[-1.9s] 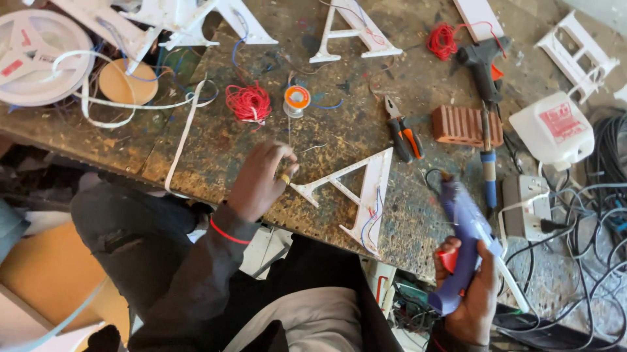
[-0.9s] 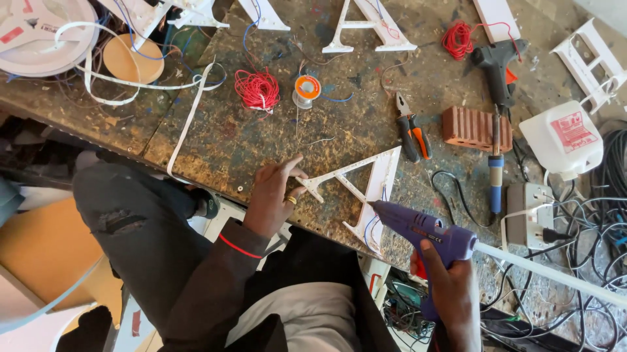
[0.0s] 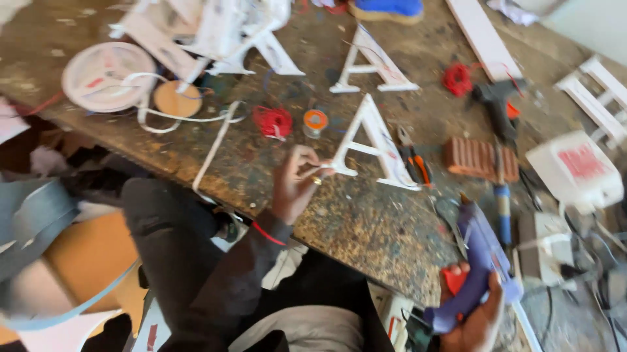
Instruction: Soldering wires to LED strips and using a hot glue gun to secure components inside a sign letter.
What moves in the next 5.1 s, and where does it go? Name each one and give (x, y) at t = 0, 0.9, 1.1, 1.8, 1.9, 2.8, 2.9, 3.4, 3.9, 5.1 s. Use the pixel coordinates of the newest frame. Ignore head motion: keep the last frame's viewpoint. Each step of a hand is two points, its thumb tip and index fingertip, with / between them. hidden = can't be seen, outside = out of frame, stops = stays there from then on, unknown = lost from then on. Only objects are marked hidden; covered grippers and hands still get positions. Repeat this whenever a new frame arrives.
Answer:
purple hot glue gun: (482, 254) (440, 239) (432, 239) (443, 258) (451, 262) (435, 251) (432, 247) (399, 228) (393, 224) (390, 221)
white wired letter A: (372, 145) outside outside outside outside hidden hidden hidden hidden hidden
white wired letter A: (370, 65) (370, 65) (370, 65) (371, 65) (378, 58) (324, 202) (322, 201) (317, 198) (314, 196) (312, 197)
left hand: (331, 170)/(315, 162) (222, 37)/(195, 13) (262, 60)/(263, 29) (354, 67)/(355, 70) (349, 48)/(354, 56) (301, 262)/(310, 231) (311, 254)/(305, 247) (317, 242)/(309, 245) (311, 239)/(307, 244) (309, 241)/(306, 246)
right hand: (495, 274)/(469, 266) (450, 254)/(428, 239) (442, 253)/(423, 241) (449, 276)/(430, 266) (459, 281)/(441, 268) (428, 266)/(420, 258) (424, 263)/(427, 253) (397, 237)/(391, 242) (392, 234)/(391, 231) (389, 230)/(384, 238)

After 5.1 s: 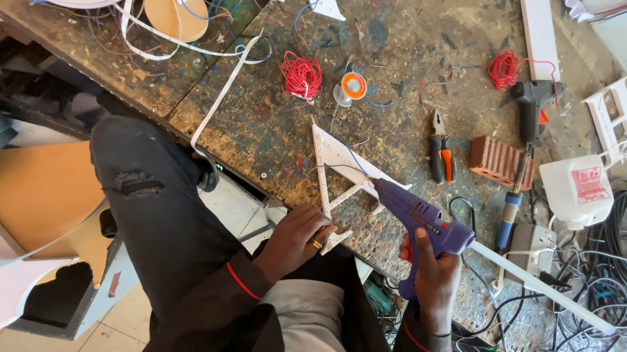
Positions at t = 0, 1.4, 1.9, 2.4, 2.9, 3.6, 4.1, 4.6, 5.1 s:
purple hot glue gun: (422, 219) (432, 225) (455, 232) (444, 232) (445, 231) (445, 236) (447, 243) (444, 239) (440, 237)
left hand: (333, 227)/(327, 231) (335, 228)/(330, 231) (334, 229)/(330, 231) (336, 229)/(330, 232) (335, 229)/(330, 233) (341, 225)/(337, 223) (376, 212)/(373, 192) (379, 219)/(376, 193) (374, 219)/(377, 193)
right hand: (421, 230)/(409, 235) (429, 235)/(417, 241) (454, 243)/(437, 242) (443, 243)/(431, 239) (443, 241)/(435, 234) (443, 249)/(435, 241) (445, 257)/(433, 245) (443, 252)/(440, 237) (441, 250)/(425, 247)

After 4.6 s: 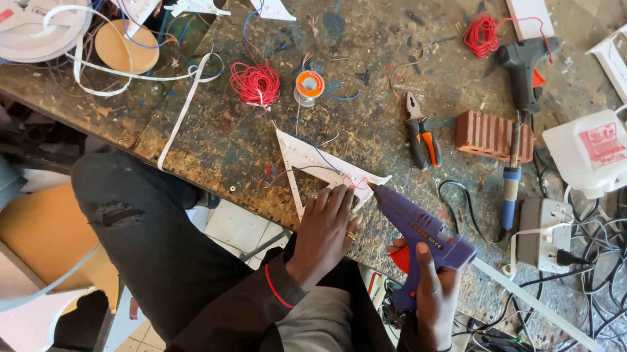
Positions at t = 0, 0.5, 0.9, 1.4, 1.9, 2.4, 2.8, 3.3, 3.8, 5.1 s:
purple hot glue gun: (425, 231) (418, 230) (414, 227) (413, 227) (418, 231) (415, 230) (415, 234) (412, 233) (413, 234) (430, 242)
left hand: (358, 218)/(351, 191) (353, 218)/(352, 191) (355, 221)/(351, 190) (357, 224)/(351, 193) (352, 218)/(353, 184) (355, 223)/(356, 184) (365, 225)/(358, 182) stops
right hand: (423, 246)/(423, 229) (418, 244)/(405, 243) (413, 242)/(400, 243) (410, 242)/(400, 238) (416, 245)/(399, 250) (412, 243)/(399, 245) (411, 248)/(401, 244) (409, 247)/(394, 251) (411, 248)/(403, 245) (426, 254)/(409, 255)

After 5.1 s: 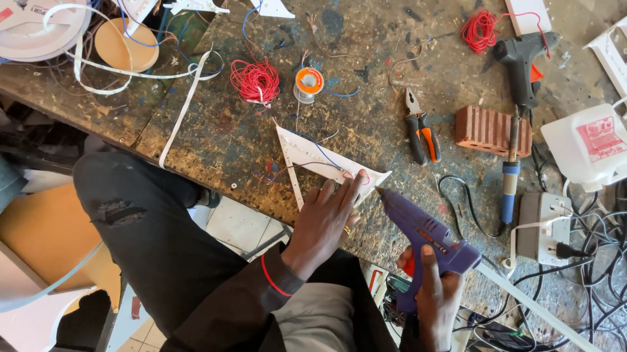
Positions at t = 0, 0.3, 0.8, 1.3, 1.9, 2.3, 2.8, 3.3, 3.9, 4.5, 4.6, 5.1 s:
purple hot glue gun: (431, 236) (422, 233) (434, 239) (410, 193) (365, 157) (376, 164) (415, 178) (349, 162) (343, 152) (397, 163) (433, 177) (439, 220)
left hand: (355, 215)/(361, 174) (355, 218)/(362, 176) (359, 218)/(362, 176) (378, 226)/(360, 179) (384, 233)/(365, 179) (379, 230)/(361, 181) (378, 226)/(362, 182) (380, 229)/(364, 190) (369, 227)/(366, 186) (372, 227)/(359, 183) (375, 226)/(357, 181) (369, 226)/(354, 179)
right hand: (427, 247)/(411, 249) (420, 247)/(410, 239) (430, 250)/(426, 241) (407, 206)/(401, 197) (364, 173)/(374, 189) (377, 181)/(370, 177) (418, 195)/(413, 191) (351, 175)/(350, 193) (342, 167)/(344, 191) (399, 178)/(403, 167) (433, 191)/(432, 181) (442, 234)/(426, 225)

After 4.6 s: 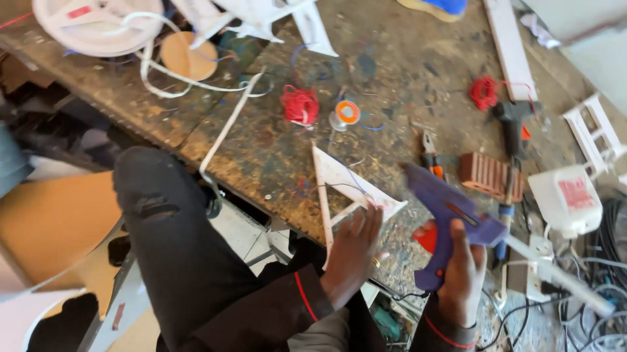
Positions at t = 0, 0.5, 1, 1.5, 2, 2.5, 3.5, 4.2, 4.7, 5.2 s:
purple hot glue gun: (455, 209) (448, 249) (442, 254) (431, 262) (396, 263) (396, 257) (388, 254) (395, 259) (400, 284) (402, 283)
white wired letter A: (348, 196) (351, 195) (371, 202) (371, 202) (353, 199) stops
left hand: (389, 250)/(380, 207) (385, 250)/(379, 205) (368, 217)/(369, 197) (335, 209)/(332, 204) (333, 265)/(321, 260) (311, 279)/(329, 271) (329, 271)/(336, 275) stops
right hand: (456, 222)/(452, 213) (451, 262)/(434, 253) (443, 268)/(432, 256) (437, 276)/(425, 261) (397, 274)/(385, 278) (394, 271)/(387, 279) (388, 263)/(379, 275) (396, 272)/(386, 264) (400, 295)/(389, 304) (403, 298)/(396, 294)

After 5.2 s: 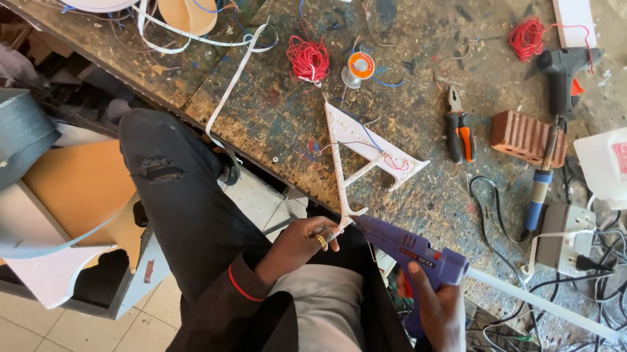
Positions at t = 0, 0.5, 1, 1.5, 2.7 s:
purple hot glue gun: (413, 250) (442, 252) (456, 222) (448, 221) (489, 222)
left hand: (337, 231)/(341, 239) (338, 231)/(339, 242) (302, 213)/(300, 215) (277, 204)/(277, 205) (344, 248)/(340, 243)
right hand: (414, 265)/(407, 261) (441, 265)/(424, 271) (456, 233)/(445, 229) (449, 229)/(426, 240) (484, 246)/(478, 218)

